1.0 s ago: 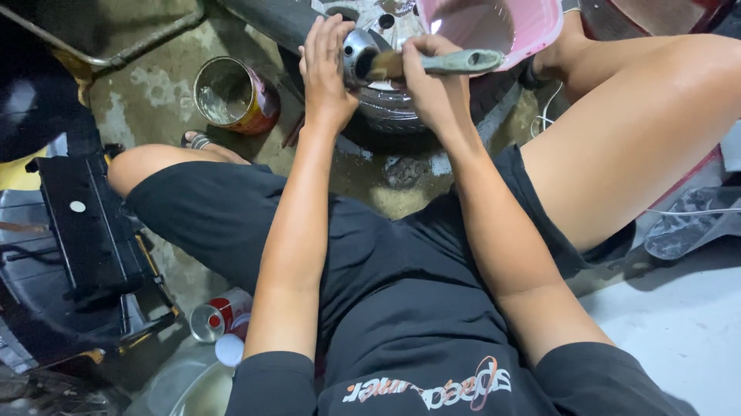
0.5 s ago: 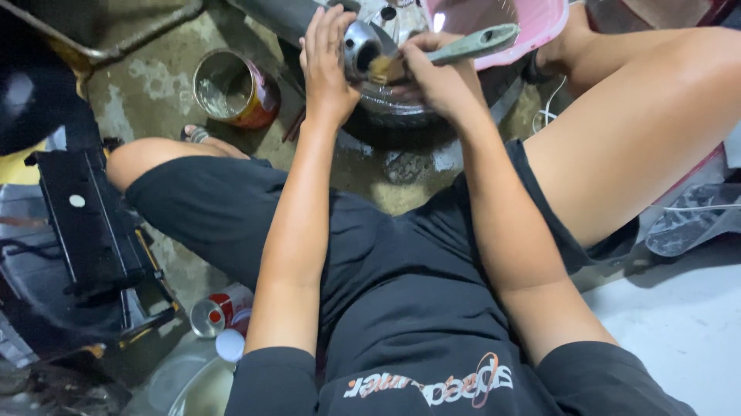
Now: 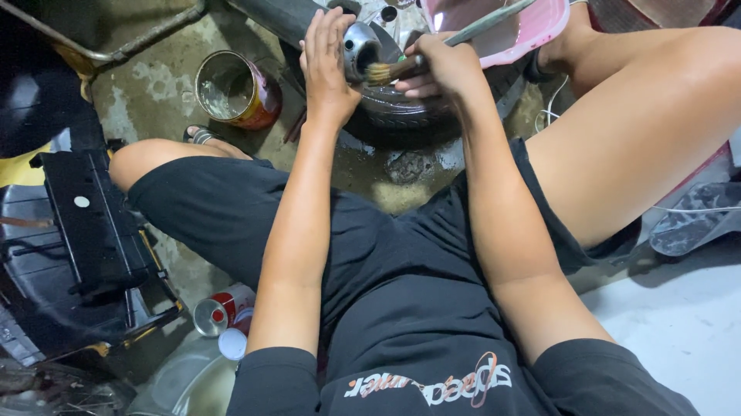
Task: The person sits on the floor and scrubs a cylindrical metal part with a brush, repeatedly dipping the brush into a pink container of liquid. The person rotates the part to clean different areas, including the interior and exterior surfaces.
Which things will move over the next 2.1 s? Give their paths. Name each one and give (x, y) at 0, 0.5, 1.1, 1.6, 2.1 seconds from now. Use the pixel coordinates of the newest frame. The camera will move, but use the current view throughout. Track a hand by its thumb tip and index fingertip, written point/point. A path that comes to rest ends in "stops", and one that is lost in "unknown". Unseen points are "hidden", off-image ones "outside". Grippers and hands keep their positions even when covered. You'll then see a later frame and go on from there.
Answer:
paintbrush with gray-green handle: (442, 45) (431, 55) (473, 21) (492, 49) outside
left hand: (352, 72)/(352, 19) (358, 72)/(352, 17) (359, 72)/(341, 13) (358, 74)/(346, 14) (355, 79)/(338, 12)
right hand: (418, 47)/(407, 53) (423, 44)/(414, 57) outside/(464, 1) (496, 13)/(486, 30) (466, 16)/(461, 12)

